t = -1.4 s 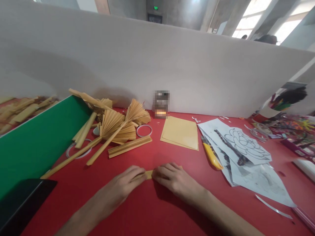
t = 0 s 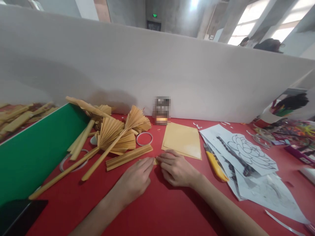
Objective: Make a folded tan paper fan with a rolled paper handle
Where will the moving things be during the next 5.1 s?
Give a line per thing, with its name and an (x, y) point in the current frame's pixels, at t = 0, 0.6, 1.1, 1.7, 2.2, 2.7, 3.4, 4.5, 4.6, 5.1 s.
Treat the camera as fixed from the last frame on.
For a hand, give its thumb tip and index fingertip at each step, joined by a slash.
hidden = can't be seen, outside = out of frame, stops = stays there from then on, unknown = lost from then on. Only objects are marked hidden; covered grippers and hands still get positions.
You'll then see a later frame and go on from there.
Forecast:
narrow folded tan paper strip: (156, 161) (158, 161) (159, 161) (161, 160) (164, 159) (161, 159) (163, 165) (167, 177) (168, 176) (168, 174)
left hand: (144, 173)/(156, 164) (149, 172)/(155, 165) (138, 175)/(145, 166) (152, 160)/(157, 159) (162, 161)/(162, 164) (155, 157)/(153, 154) (158, 169)/(164, 160) (159, 175)/(161, 182) (160, 175)/(160, 182) (159, 171)/(161, 175)
right hand: (162, 170)/(157, 169) (173, 170)/(169, 160) (183, 167)/(180, 161) (173, 160)/(169, 159) (177, 155)/(179, 144) (170, 170)/(168, 159) (175, 184)/(168, 177) (180, 175)/(177, 182) (180, 173)/(178, 181) (181, 170)/(178, 176)

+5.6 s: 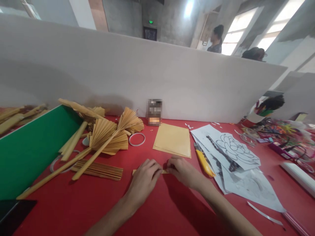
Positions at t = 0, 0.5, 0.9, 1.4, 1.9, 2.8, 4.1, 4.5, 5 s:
left hand: (160, 169)/(162, 173) (159, 169)/(160, 173) (156, 170)/(157, 174) (155, 168)/(156, 171) (165, 166)/(168, 171) (161, 164)/(165, 168) (142, 174)/(152, 168) (152, 173)/(150, 170) (151, 171)/(152, 171)
right hand: (170, 168)/(169, 173) (176, 167)/(177, 171) (176, 168)/(179, 171) (175, 165)/(177, 165) (176, 163)/(176, 165) (170, 176)/(163, 167) (167, 171)/(163, 169) (158, 173)/(155, 172) (160, 172)/(156, 174)

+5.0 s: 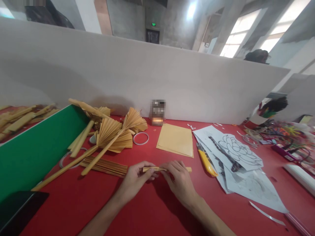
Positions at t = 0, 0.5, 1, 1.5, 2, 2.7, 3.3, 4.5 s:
narrow folded tan paper strip: (165, 169) (164, 168) (164, 170) (161, 173) (160, 172) (152, 188) (154, 167) (160, 180)
left hand: (156, 168)/(156, 168) (156, 171)/(154, 162) (155, 168)/(154, 166) (157, 172)/(156, 171) (150, 163)/(149, 166) (162, 178)/(162, 187) (154, 167)/(154, 169) (146, 189)/(154, 185)
right hand: (164, 170)/(160, 171) (168, 168)/(164, 168) (165, 171)/(165, 173) (159, 173)/(162, 179) (176, 177)/(180, 187) (164, 161)/(164, 165) (163, 178)/(151, 174) (170, 183)/(168, 186)

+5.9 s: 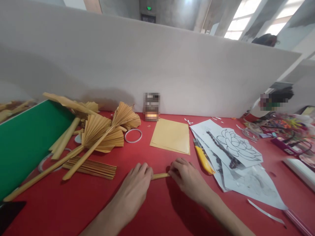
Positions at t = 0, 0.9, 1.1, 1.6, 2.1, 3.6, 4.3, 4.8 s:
left hand: (142, 179)/(150, 179) (144, 174)/(152, 167) (144, 174)/(152, 167) (143, 175)/(153, 168) (159, 168)/(159, 172) (155, 170)/(158, 169) (141, 176)/(141, 184) (141, 176)/(135, 183)
right hand: (172, 170)/(172, 175) (170, 168)/(175, 174) (171, 168)/(174, 172) (171, 168)/(173, 171) (171, 167)/(173, 170) (169, 187)/(159, 169) (164, 192)/(157, 173) (164, 191)/(157, 173)

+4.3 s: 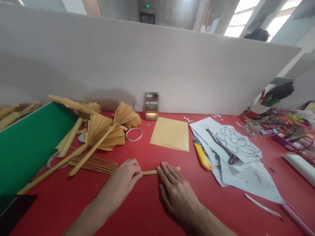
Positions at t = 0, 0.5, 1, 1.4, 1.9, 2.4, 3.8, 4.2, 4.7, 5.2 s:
narrow folded tan paper strip: (154, 172) (153, 173) (153, 173) (152, 173) (154, 173) (152, 172) (153, 172) (154, 171) (155, 170) (152, 166)
left hand: (142, 171)/(141, 179) (141, 172)/(136, 178) (140, 173)/(132, 178) (135, 172)/(129, 174) (156, 155)/(155, 145) (147, 154)/(148, 143) (149, 157)/(148, 144) (149, 157)/(148, 144) (150, 156)/(151, 147) (149, 167)/(149, 171)
right hand: (163, 186)/(156, 169) (163, 186)/(157, 169) (163, 186)/(157, 169) (164, 186)/(155, 171) (164, 186)/(154, 171) (157, 170)/(156, 171) (159, 169)/(158, 171) (161, 162)/(160, 162) (175, 159)/(173, 161) (174, 162)/(175, 153)

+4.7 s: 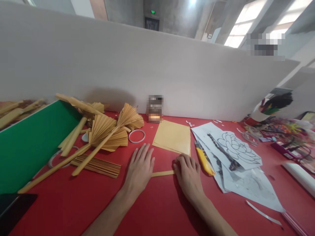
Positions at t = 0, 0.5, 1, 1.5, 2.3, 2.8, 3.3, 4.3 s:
narrow folded tan paper strip: (158, 174) (156, 169) (160, 161) (159, 170) (163, 177) (157, 184) (162, 172) (159, 179)
left hand: (153, 159)/(154, 150) (152, 170)/(152, 174) (158, 168)/(160, 160) (163, 173)/(160, 179) (167, 178)/(169, 181) (165, 176)/(166, 185) (161, 173)/(162, 182) (162, 176)/(160, 188)
right hand: (178, 163)/(176, 164) (179, 165)/(179, 156) (161, 162)/(156, 165) (163, 164)/(155, 163) (166, 160)/(160, 164) (173, 155)/(169, 159) (186, 147)/(182, 149) (175, 154)/(177, 164)

